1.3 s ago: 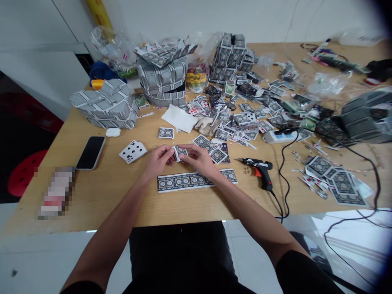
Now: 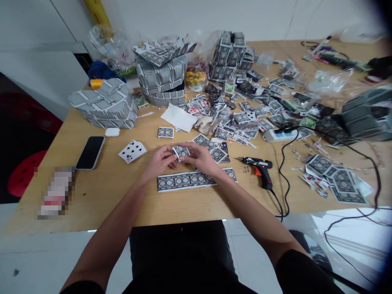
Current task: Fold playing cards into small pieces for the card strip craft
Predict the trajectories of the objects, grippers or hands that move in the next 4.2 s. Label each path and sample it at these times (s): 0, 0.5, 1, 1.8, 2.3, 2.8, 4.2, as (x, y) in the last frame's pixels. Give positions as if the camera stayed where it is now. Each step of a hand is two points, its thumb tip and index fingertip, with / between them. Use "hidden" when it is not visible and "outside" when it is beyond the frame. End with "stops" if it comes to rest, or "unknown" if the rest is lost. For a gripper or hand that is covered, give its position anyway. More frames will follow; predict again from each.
left hand: (181, 155)/(175, 155) (180, 157)/(173, 157) (181, 154)/(175, 155) (181, 156)/(176, 152) (180, 157)/(180, 150) (182, 158)/(182, 149) (179, 152)/(177, 152)

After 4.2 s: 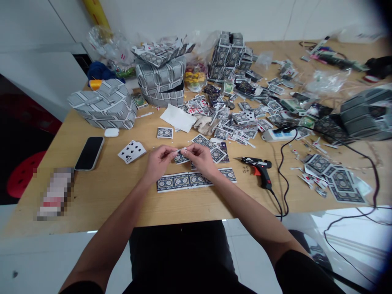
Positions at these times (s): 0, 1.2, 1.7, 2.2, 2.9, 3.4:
left hand: (178, 152)/(176, 152) (180, 155)/(174, 159) (179, 152)/(174, 155) (178, 153)/(173, 142) (183, 162)/(177, 147) (182, 163)/(180, 147)

